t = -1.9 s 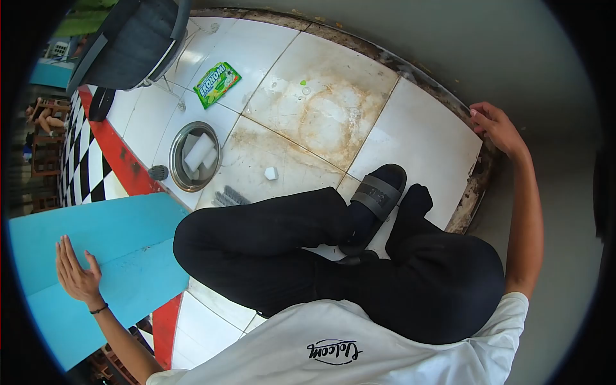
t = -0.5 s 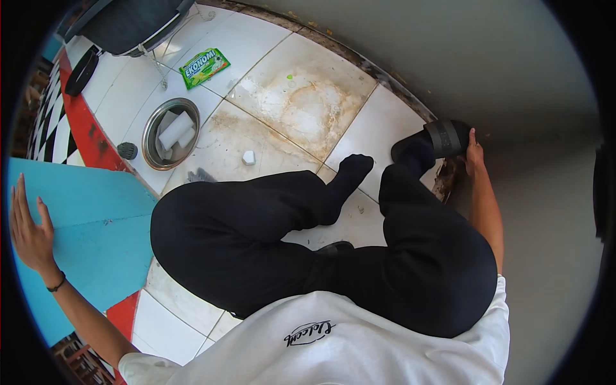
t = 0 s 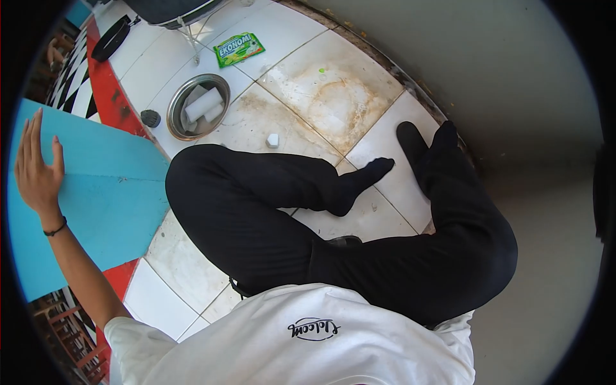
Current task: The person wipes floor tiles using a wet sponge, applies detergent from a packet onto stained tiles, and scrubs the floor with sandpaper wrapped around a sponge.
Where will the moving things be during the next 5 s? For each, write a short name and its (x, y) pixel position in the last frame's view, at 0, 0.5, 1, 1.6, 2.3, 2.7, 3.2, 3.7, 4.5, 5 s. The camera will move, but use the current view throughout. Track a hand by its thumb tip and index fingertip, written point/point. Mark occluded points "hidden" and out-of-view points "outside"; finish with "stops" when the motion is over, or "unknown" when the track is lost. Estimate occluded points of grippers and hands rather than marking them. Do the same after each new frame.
grey scrub brush: (227, 155) (227, 155) (219, 158) (291, 69) (232, 65) (221, 64) stops
grey sandpaper sheet: (194, 98) (194, 98) (194, 98) (194, 98) (194, 98) (194, 98) (185, 104) (174, 86) (194, 84) (190, 104)
left hand: (43, 138)/(41, 115) (35, 142)/(27, 130) (40, 136)/(33, 119) (223, 91)/(215, 71) (301, 141)/(296, 147) (299, 132)/(302, 131) (285, 109)/(287, 102) (255, 96)/(250, 82) (187, 79)/(188, 76) (162, 84)/(158, 92)
right hand: (470, 182)/(471, 199) (413, 14)/(419, 2) (213, 166)/(227, 158) (287, 59)/(304, 71) (226, 56)/(235, 55) (209, 111)/(201, 98) (187, 97)/(191, 93) (176, 81)/(174, 79) (198, 67)/(189, 84) (190, 82)/(186, 97)

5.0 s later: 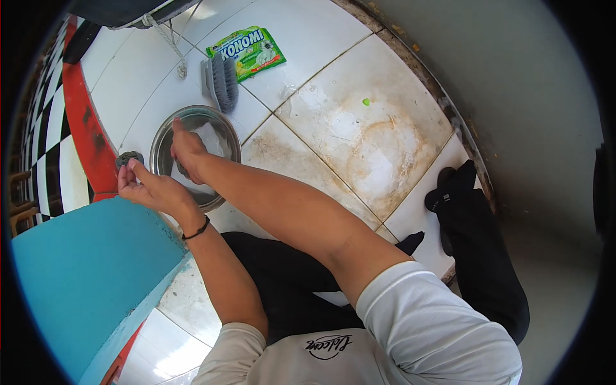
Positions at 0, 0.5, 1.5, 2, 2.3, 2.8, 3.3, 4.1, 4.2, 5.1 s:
grey sandpaper sheet: (181, 166) (234, 140) (502, 84) (489, 80) (356, 151) (296, 164) (356, 215) (293, 168) (293, 171) (321, 168)
left hand: (129, 162)/(128, 166) (128, 159)/(122, 162) (244, 241)/(215, 227) (292, 199)/(281, 184) (316, 201)/(306, 175) (282, 187)/(271, 176) (328, 212)/(322, 176) (247, 178)/(242, 172) (246, 178)/(241, 169) (314, 208)/(296, 197)
right hand: (175, 126)/(173, 153) (165, 140)/(170, 159) (505, 28)/(506, 65) (495, 34)/(469, 50) (355, 148)/(345, 128) (323, 161)/(321, 146) (330, 191)/(323, 183) (350, 131)/(346, 124) (347, 130)/(346, 123) (373, 157)/(372, 147)

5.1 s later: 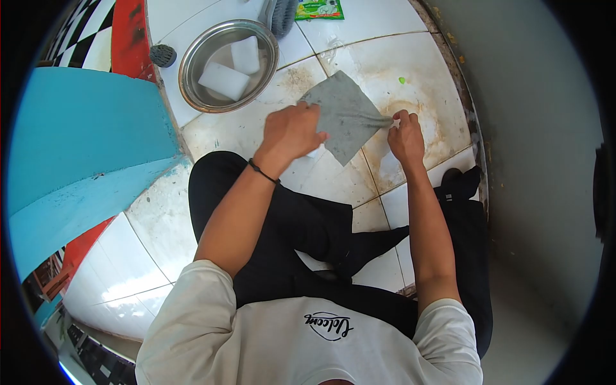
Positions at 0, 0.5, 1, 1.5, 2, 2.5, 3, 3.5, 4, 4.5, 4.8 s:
grey sandpaper sheet: (344, 114) (341, 114) (349, 121) (354, 121) (344, 116) (347, 123) (357, 122) (364, 113) (356, 120) (351, 121) (351, 120)
small white sponge piece: (315, 151) (343, 119) (370, 90) (369, 94) (366, 91) stops
left hand: (326, 141)/(313, 126) (303, 151)/(314, 136) (372, 79)/(380, 86) (372, 81)/(381, 91) (336, 81)/(329, 64) (342, 81)/(341, 79) (360, 89)/(357, 88) (363, 92)/(367, 87) (363, 87)/(364, 87) stops
right hand: (394, 126)/(395, 117) (366, 123)/(377, 113) (390, 121)/(399, 116) (384, 125)/(395, 124) (379, 113)/(382, 116) (377, 110)/(382, 109) (379, 101)/(389, 100) (381, 101)/(385, 93) (375, 94)/(379, 89) (365, 94)/(382, 102) (366, 92)/(369, 101)

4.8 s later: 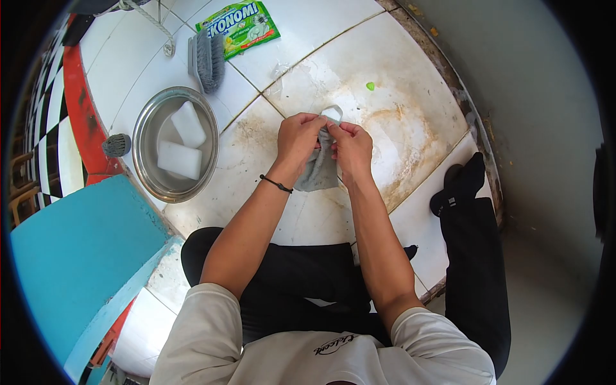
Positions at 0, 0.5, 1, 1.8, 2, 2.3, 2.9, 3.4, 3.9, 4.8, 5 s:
grey sandpaper sheet: (321, 162) (350, 127) (400, 180) (410, 177) (373, 173) (354, 166) (405, 119) (394, 122) (377, 92) (399, 123) (381, 111)
small white sponge piece: (331, 115) (359, 97) (415, 140) (417, 133) (377, 126) (362, 122) (399, 107) (391, 114) (372, 87) (395, 116) (376, 105)
left hand: (325, 117)/(324, 121) (336, 110)/(337, 106) (378, 215)/(347, 185) (406, 179)/(394, 169) (362, 156)/(357, 154) (341, 144)/(322, 129) (327, 144)/(309, 127) (340, 138)/(320, 122) (338, 133)/(316, 117) stops
right hand: (328, 123)/(337, 127) (348, 114)/(354, 105) (433, 150)/(403, 150) (431, 144)/(407, 134) (394, 139)/(372, 133) (373, 135)/(356, 127) (391, 121)/(404, 106) (388, 125)/(402, 108) (375, 99)/(384, 80) (391, 128)/(405, 113) (379, 117)/(392, 99)

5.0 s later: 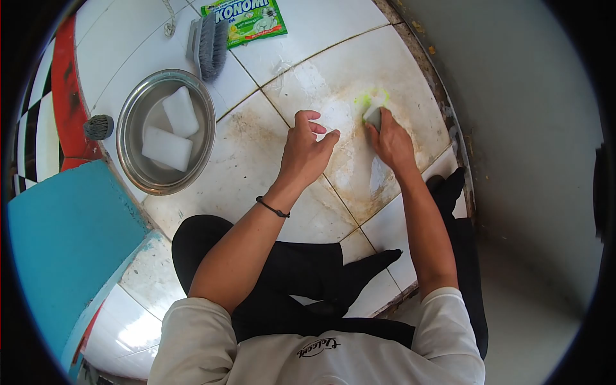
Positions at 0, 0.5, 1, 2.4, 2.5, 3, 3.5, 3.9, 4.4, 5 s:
grey sandpaper sheet: (374, 119) (377, 103) (361, 98) (403, 105) (360, 114) (365, 136) (360, 138) (339, 148) (329, 133) (345, 119)
small white sponge piece: (371, 114) (374, 98) (360, 93) (402, 101) (357, 110) (361, 130) (358, 131) (336, 142) (326, 127) (342, 113)
left hand: (336, 134)/(315, 119) (324, 123)/(303, 111) (318, 120)/(307, 98) (281, 90)/(255, 72) (279, 86)/(251, 65) (286, 99)/(254, 73) (271, 90)/(222, 65) (274, 90)/(228, 63) (277, 88)/(235, 59) (348, 277)/(341, 263)
right hand: (372, 125)/(387, 110) (374, 111)/(387, 103) (361, 107)/(375, 98) (390, 108)/(402, 108) (365, 118)/(377, 112) (365, 142)/(378, 125) (361, 143)/(376, 127) (341, 155)/(353, 136) (335, 141)/(344, 124) (350, 124)/(362, 109)

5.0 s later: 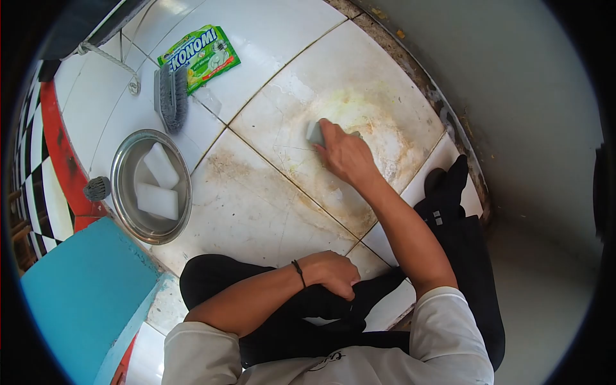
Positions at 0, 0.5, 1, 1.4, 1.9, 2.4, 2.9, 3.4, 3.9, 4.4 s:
grey sandpaper sheet: (317, 136) (308, 155) (305, 168) (372, 133) (363, 139) (360, 107) (372, 111) (393, 107) (389, 118) (372, 128)
small white sponge piece: (313, 130) (303, 150) (300, 162) (369, 126) (360, 132) (357, 101) (369, 106) (393, 100) (387, 113) (371, 122)
left hand: (349, 296)/(341, 283) (345, 291)/(335, 275) (343, 290)/(334, 274) (341, 288)/(337, 268) (340, 285)/(335, 263) (339, 280)/(334, 258) stops
right hand: (323, 140)/(333, 120) (314, 160)/(323, 137) (310, 173)/(318, 149) (361, 140)/(376, 122) (354, 145)/(367, 128) (349, 116)/(363, 100) (361, 121)/(377, 106) (382, 108)/(399, 101) (375, 124)/(391, 115) (366, 136)/(383, 126)

